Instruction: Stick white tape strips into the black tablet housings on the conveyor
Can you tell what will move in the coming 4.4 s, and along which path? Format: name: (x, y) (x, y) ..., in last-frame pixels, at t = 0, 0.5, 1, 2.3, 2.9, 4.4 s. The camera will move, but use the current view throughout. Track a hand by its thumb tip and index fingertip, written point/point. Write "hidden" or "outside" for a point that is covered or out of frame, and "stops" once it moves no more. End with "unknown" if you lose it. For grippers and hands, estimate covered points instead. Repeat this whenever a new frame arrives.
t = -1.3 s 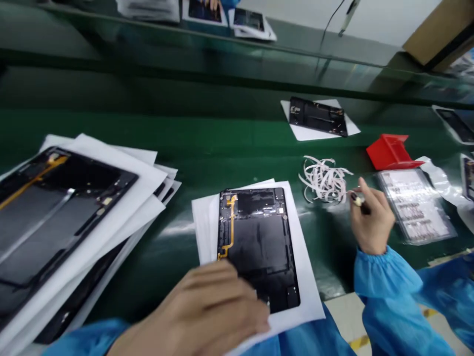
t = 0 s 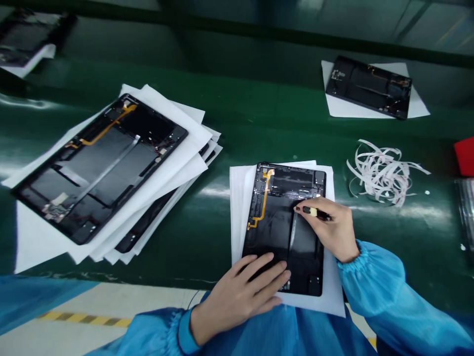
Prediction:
black pick tool with yellow band: (313, 212) (309, 212) (306, 214) (301, 211) (316, 213) (330, 221)
left hand: (283, 297)/(289, 276) (283, 298)/(288, 275) (286, 302)/(287, 268) (287, 297)/(290, 266) (298, 259)/(300, 215) (244, 223)/(246, 228)
right hand: (302, 209)/(295, 209) (305, 209)/(293, 208) (304, 209)/(292, 209) (309, 211)/(294, 205) (312, 202)/(310, 193) (320, 219)/(323, 220)

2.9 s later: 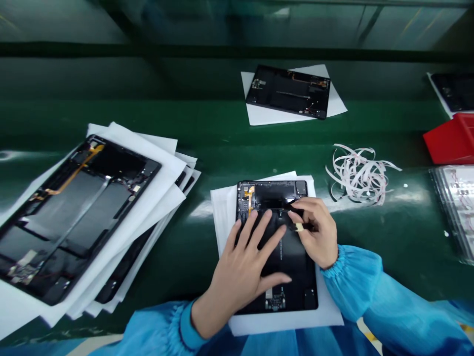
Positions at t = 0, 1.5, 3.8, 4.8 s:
black tablet housing on white sheet: (276, 246) (275, 250) (88, 79) (88, 79)
black tablet housing on white sheet: (289, 92) (289, 92) (270, 212) (275, 257)
black pick tool with yellow band: (299, 226) (317, 228) hidden (362, 230)
left hand: (290, 274)/(286, 228) (231, 247)/(234, 250) (265, 253)/(255, 224) (241, 262)/(239, 260)
right hand: (295, 215)/(291, 207) (307, 229)/(312, 228) unknown

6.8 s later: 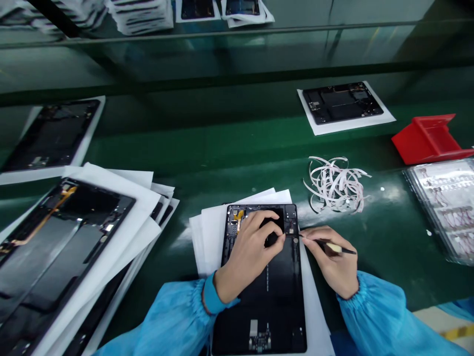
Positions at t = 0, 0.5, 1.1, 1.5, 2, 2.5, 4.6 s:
black pick tool with yellow band: (331, 246) (325, 245) (331, 250) (344, 241) (275, 232) (272, 228) (378, 207)
left hand: (279, 234)/(280, 240) (279, 233)/(280, 239) (279, 233)/(280, 239) (280, 234)/(280, 237) (227, 266)/(233, 261) (261, 309)/(271, 303) outside
right hand: (305, 238)/(306, 242) (301, 240)/(301, 245) (308, 243)/(308, 249) (329, 234)/(320, 239) (272, 236)/(270, 228) (271, 233)/(270, 227) (372, 204)/(360, 195)

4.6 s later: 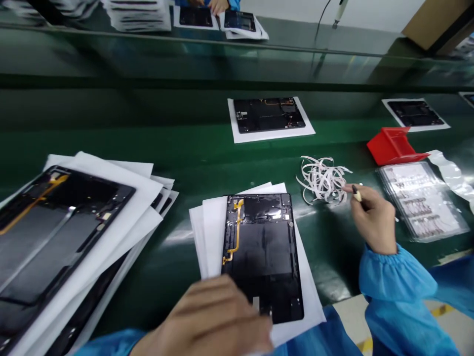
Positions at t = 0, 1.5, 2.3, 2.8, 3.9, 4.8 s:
black pick tool with yellow band: (358, 196) (277, 227) (275, 227) (275, 227) (273, 228) (282, 281)
left hand: (269, 324)/(276, 313) (262, 330)/(272, 307) outside/(268, 283) (275, 341)/(268, 282) (272, 344)/(269, 265) (210, 274)/(207, 275)
right hand: (353, 193)/(343, 187) (271, 225)/(265, 228) (273, 224)/(264, 228) (275, 224)/(265, 228) (274, 222)/(265, 212) (275, 265)/(268, 251)

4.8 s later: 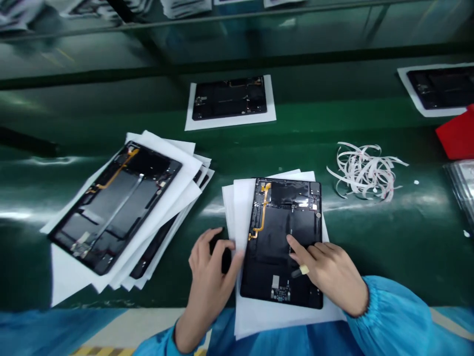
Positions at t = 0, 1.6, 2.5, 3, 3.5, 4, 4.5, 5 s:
black tablet housing on white sheet: (230, 98) hidden (139, 64) (241, 244) (268, 247) stops
black pick tool with yellow band: (303, 270) hidden (308, 240) (307, 216) (356, 204) (327, 211) stops

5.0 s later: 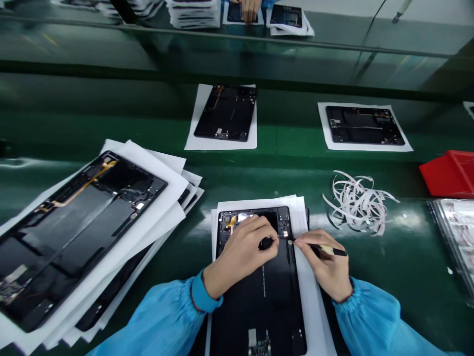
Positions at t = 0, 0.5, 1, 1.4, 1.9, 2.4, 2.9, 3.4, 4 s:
black pick tool with yellow band: (324, 248) (324, 247) (328, 247) (317, 244) (317, 244) (324, 245) (364, 242) (261, 238) hidden
left hand: (273, 238)/(275, 244) (274, 236)/(276, 243) (273, 237)/(275, 242) (274, 238)/(275, 243) (273, 237)/(274, 243) (275, 237)/(275, 244) (274, 240)/(281, 242) (229, 315)/(236, 316) outside
right hand: (299, 242)/(296, 245) (300, 241)/(297, 244) (298, 241)/(298, 243) (292, 240)/(291, 241) (292, 240)/(290, 242) (299, 241)/(300, 242) (354, 228)/(324, 227) (264, 240)/(260, 235) unknown

